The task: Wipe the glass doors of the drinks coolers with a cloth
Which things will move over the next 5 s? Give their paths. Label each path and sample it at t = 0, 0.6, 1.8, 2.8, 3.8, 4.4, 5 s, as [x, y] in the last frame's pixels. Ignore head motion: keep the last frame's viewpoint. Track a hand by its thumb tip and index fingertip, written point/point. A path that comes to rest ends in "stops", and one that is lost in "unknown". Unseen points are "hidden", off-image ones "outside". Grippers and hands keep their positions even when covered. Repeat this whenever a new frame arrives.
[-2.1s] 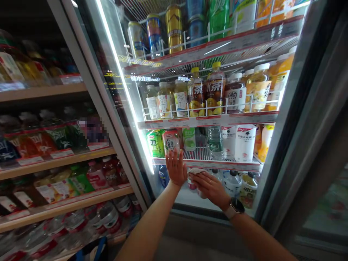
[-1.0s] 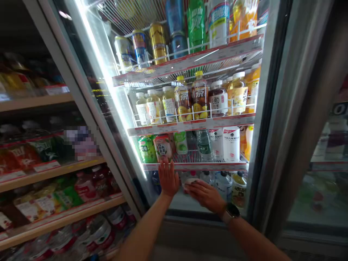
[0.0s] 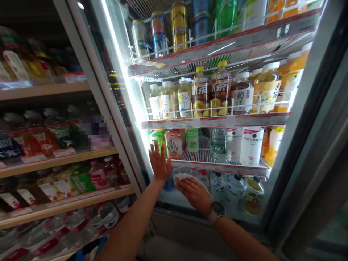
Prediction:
small whitish cleaning cloth: [185, 181] [204, 149] [179, 174] [191, 177] [225, 175] [231, 164] [261, 157]
left hand: [169, 158]/[162, 145] [169, 158]/[162, 146] [169, 167]/[164, 156] [168, 166]/[164, 155] [210, 163]/[207, 150] stops
right hand: [183, 189]/[174, 184] [202, 157]/[192, 144] [181, 182]/[168, 174] [194, 185]/[182, 180] [224, 181]/[212, 172] [228, 171]/[221, 158] [255, 163]/[258, 146]

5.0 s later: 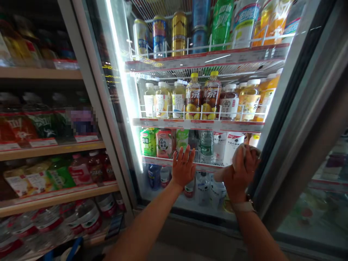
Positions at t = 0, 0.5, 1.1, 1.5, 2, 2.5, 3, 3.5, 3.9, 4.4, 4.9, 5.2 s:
small whitish cleaning cloth: [239, 159] [203, 172] [240, 157] [209, 177] [224, 161] [229, 164] [212, 166] [244, 165] [221, 164] [237, 163] [205, 166] [201, 167]
right hand: [234, 164]/[237, 149] [204, 176]/[195, 166] [236, 163]/[244, 148] [211, 182]/[201, 175] [224, 168]/[223, 154] [229, 170]/[225, 155] [211, 173]/[206, 162] [243, 171]/[242, 157] [218, 172]/[216, 158] [236, 171]/[232, 157] [206, 174]/[201, 162] [203, 174]/[193, 164]

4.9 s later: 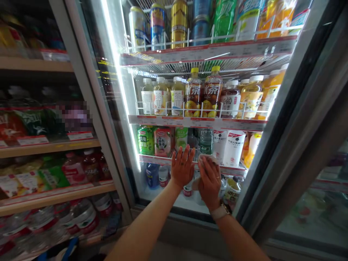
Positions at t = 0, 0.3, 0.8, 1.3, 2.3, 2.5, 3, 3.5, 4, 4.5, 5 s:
small whitish cleaning cloth: [206, 166] [201, 167] [244, 154] [174, 169] [170, 174] [171, 174] [179, 155] [179, 163] [176, 161] [176, 169] [175, 160]
left hand: [192, 163]/[193, 151] [192, 164]/[193, 150] [188, 166]/[190, 152] [157, 157]/[151, 145] [157, 159]/[152, 147] unknown
right hand: [206, 173]/[201, 162] [203, 173]/[193, 163] [239, 162]/[247, 144] [176, 177]/[163, 170] [173, 182]/[160, 178] [176, 180]/[164, 176] [180, 166]/[170, 154] [181, 171]/[170, 161] [176, 171]/[165, 161] [178, 176]/[166, 169] [177, 168]/[165, 159]

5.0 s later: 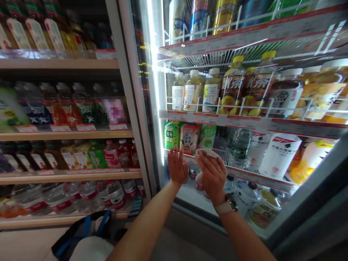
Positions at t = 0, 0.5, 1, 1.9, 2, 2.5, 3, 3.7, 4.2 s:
small whitish cleaning cloth: [207, 159] [206, 168] [211, 159] [222, 154] [209, 162] [209, 168] [203, 164] [239, 154] [202, 179]
right hand: [207, 167]/[196, 156] [208, 177]/[195, 169] [212, 169]/[199, 157] [221, 164]/[210, 151] [211, 171]/[198, 161] [211, 178]/[199, 170] [205, 174]/[193, 162] [236, 165]/[227, 149] [201, 186]/[187, 180]

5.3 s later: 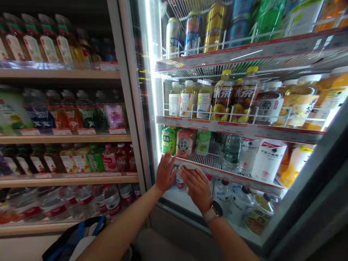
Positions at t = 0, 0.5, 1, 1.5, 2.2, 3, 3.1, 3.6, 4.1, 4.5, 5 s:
small whitish cleaning cloth: [191, 173] [202, 148] [173, 160] [205, 152] [210, 166] [214, 182] [215, 180] [235, 163] [212, 183] [248, 163] [214, 179]
left hand: [175, 168]/[175, 156] [167, 158]/[161, 146] [166, 158]/[162, 147] [165, 159]/[161, 147] [180, 161]/[176, 147] [203, 165]/[204, 151] stops
right hand: [192, 180]/[178, 171] [199, 158]/[194, 141] [175, 171]/[162, 160] [203, 161]/[195, 146] [213, 176]/[201, 166] [212, 186]/[203, 177] [214, 186]/[204, 177] [233, 170]/[230, 153] [213, 191]/[201, 183] [245, 173]/[242, 155] [214, 187]/[204, 176]

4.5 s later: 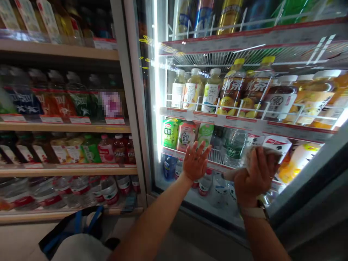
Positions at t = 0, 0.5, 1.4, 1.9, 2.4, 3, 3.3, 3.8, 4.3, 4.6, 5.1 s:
small whitish cleaning cloth: [256, 159] [217, 174] [217, 172] [291, 166] [218, 173] [288, 171] [217, 170] [202, 143] [169, 141] [168, 162] [168, 166]
left hand: [205, 161]/[209, 147] [206, 161]/[210, 147] [205, 160]/[209, 147] [205, 159]/[209, 147] [205, 159]/[209, 147] [204, 158]/[209, 147] [205, 159]/[209, 147] [173, 140]/[170, 125] [157, 130]/[151, 117] [151, 133]/[150, 119] [103, 110]/[110, 106]
right hand: [251, 169]/[250, 151] [216, 181]/[207, 171] [215, 179]/[205, 170] [282, 175]/[290, 157] [213, 180]/[204, 171] [277, 178]/[286, 161] [214, 178]/[206, 166] [202, 154]/[189, 144] [169, 154]/[157, 147] [168, 172]/[161, 169] [166, 174]/[164, 173]

